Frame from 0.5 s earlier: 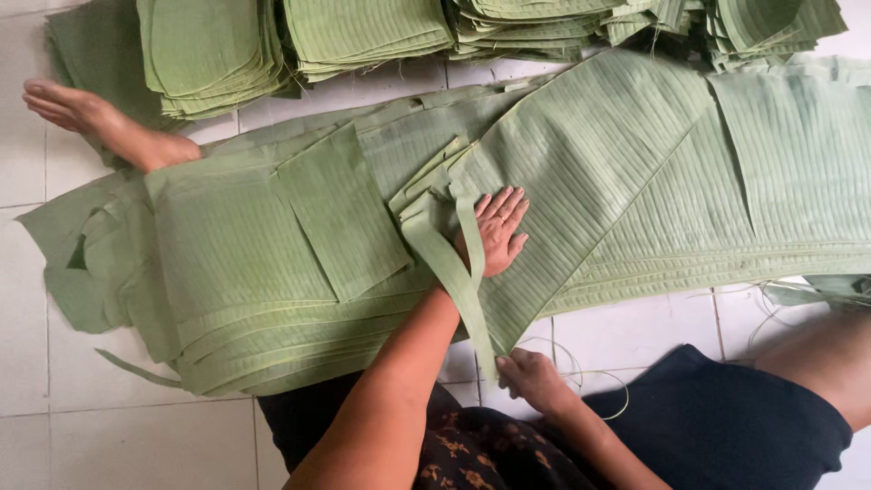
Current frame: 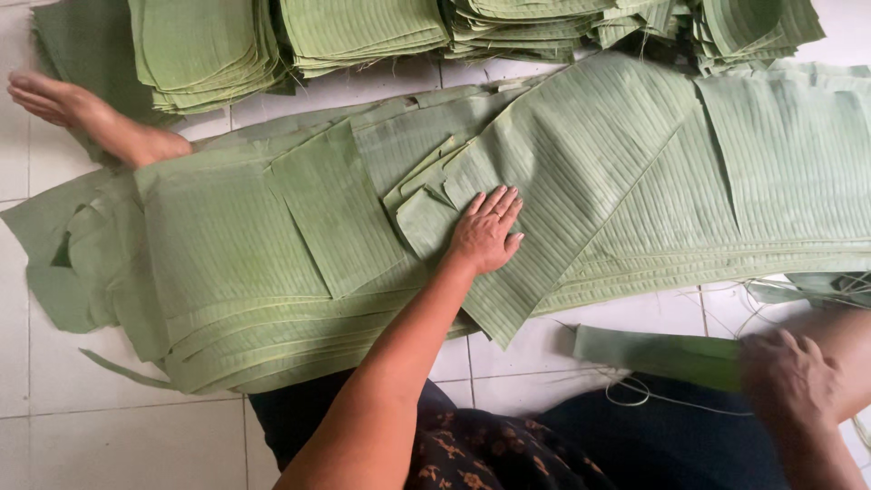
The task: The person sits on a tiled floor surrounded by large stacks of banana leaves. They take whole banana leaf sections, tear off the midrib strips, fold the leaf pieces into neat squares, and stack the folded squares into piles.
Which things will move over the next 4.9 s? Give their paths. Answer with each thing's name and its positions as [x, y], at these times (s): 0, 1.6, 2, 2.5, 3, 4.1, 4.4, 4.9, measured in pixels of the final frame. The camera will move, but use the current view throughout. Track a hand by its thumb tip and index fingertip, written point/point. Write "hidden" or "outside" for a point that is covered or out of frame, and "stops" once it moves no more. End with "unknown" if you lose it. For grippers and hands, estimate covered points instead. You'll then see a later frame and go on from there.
bundle of banana leaf squares: [524, 211] [524, 211] [524, 211] [524, 211] [489, 246] [476, 281] [518, 243] [504, 233]
long narrow banana leaf strip: [656, 357] [563, 345] stops
pale banana leaf offcut: hidden hidden hidden [669, 230] [684, 214] stops
left hand: [520, 237]/[518, 200] [523, 232]/[524, 198] [527, 247]/[536, 229] [530, 242]/[535, 211] [498, 270]/[501, 247] [455, 294]/[462, 297] [467, 281]/[468, 268] [455, 280]/[455, 275]
right hand: [738, 353]/[742, 344] [683, 376]/[677, 350] [593, 251]/[593, 246] [718, 301]/[715, 301] [597, 263]/[598, 240] [547, 281]/[534, 283] [552, 288]/[551, 277] [553, 275]/[554, 269]

